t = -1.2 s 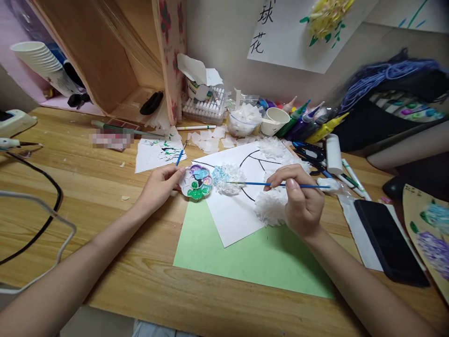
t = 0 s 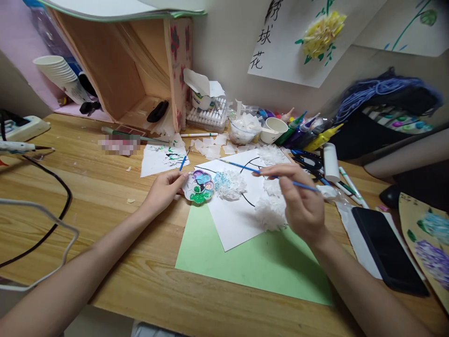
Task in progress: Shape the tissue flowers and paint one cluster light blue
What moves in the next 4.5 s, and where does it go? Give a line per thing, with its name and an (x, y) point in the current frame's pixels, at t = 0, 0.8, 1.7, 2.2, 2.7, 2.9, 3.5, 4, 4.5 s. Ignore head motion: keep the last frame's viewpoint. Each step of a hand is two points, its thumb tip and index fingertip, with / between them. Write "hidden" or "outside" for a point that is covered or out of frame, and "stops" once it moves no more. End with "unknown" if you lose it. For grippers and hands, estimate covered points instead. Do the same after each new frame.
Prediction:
blue paintbrush: (267, 174) (254, 169) (250, 180) (252, 178) (250, 179) (258, 176) (236, 176) (250, 174) (255, 179)
right hand: (281, 177)/(263, 175) (259, 160)/(250, 175) (249, 177)/(244, 186) (249, 176)/(245, 184) (251, 177)/(246, 185) (253, 173)/(248, 183) (241, 179)/(231, 180) (254, 171)/(242, 177) (260, 175)/(251, 183)

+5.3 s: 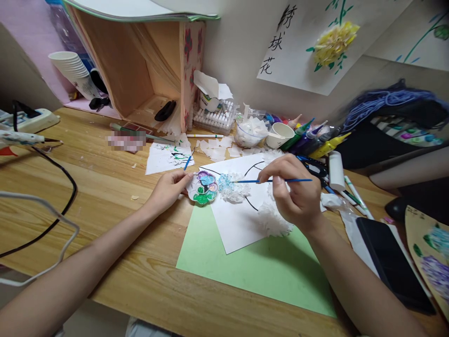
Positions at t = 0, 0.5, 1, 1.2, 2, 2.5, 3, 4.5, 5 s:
blue paintbrush: (271, 181) (245, 184) (281, 175) (276, 176) (261, 178) (256, 180) (256, 182) (260, 185) (241, 186)
right hand: (273, 178)/(262, 185) (248, 185)/(236, 186) (285, 169)/(266, 183) (282, 167)/(266, 182) (263, 171)/(254, 183) (262, 171)/(251, 183) (259, 177)/(250, 187) (261, 180)/(251, 190) (245, 188)/(234, 188)

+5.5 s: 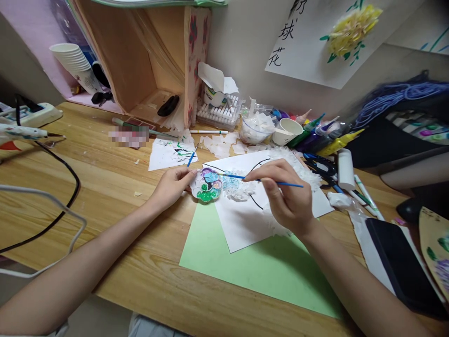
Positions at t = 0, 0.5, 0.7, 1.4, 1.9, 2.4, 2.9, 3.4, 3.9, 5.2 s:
blue paintbrush: (258, 180) (268, 177) (269, 177) (263, 179) (263, 179) (248, 181) (281, 182) (256, 187) stops
right hand: (264, 179)/(249, 182) (276, 168)/(261, 181) (276, 169)/(261, 181) (271, 172)/(257, 183) (269, 173)/(255, 184) (253, 183)/(240, 184) (283, 178)/(261, 185) (257, 184)/(248, 193) (259, 182)/(250, 191) (257, 186)/(249, 194)

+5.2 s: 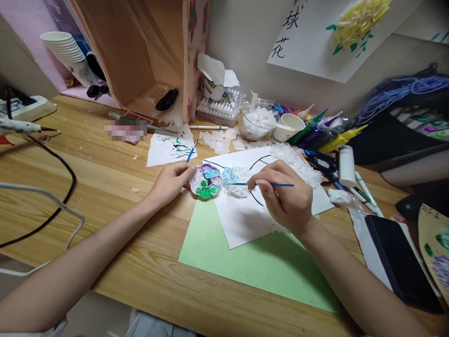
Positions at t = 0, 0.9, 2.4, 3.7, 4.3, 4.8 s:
blue paintbrush: (260, 184) (259, 188) (249, 182) (260, 182) (262, 182) (258, 184)
right hand: (258, 183)/(250, 190) (255, 184)/(248, 194) (252, 184)/(241, 185) (261, 177)/(251, 186) stops

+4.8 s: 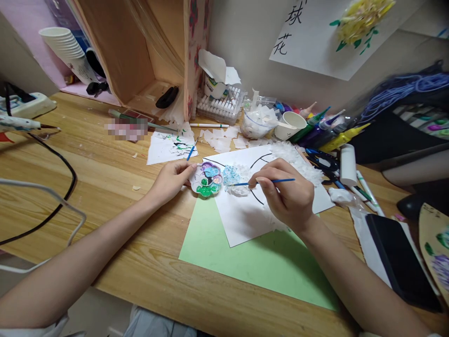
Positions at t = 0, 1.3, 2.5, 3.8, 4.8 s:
blue paintbrush: (260, 183) (358, 147) (267, 190) (254, 186) (272, 188)
right hand: (259, 180)/(251, 188) (350, 143)/(325, 145) (270, 191)/(264, 193) (259, 192)/(249, 186) (274, 186)/(263, 192)

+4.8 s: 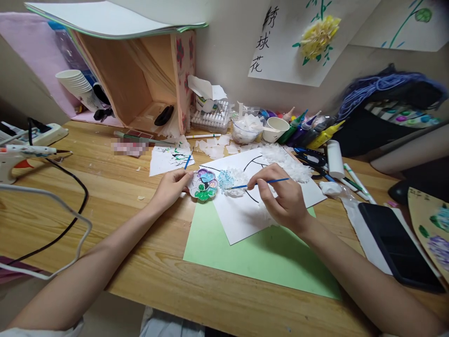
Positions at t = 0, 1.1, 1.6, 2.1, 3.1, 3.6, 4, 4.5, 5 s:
blue paintbrush: (257, 184) (252, 183) (244, 182) (244, 185) (256, 185) (260, 184) (257, 183) (261, 184) (257, 184)
right hand: (259, 183)/(250, 189) (255, 183)/(247, 188) (249, 188)/(238, 184) (250, 188)/(239, 185) (258, 185)/(248, 190) (260, 183)/(250, 188) (259, 183)/(249, 188) (261, 184)/(250, 189) (259, 188)/(246, 187)

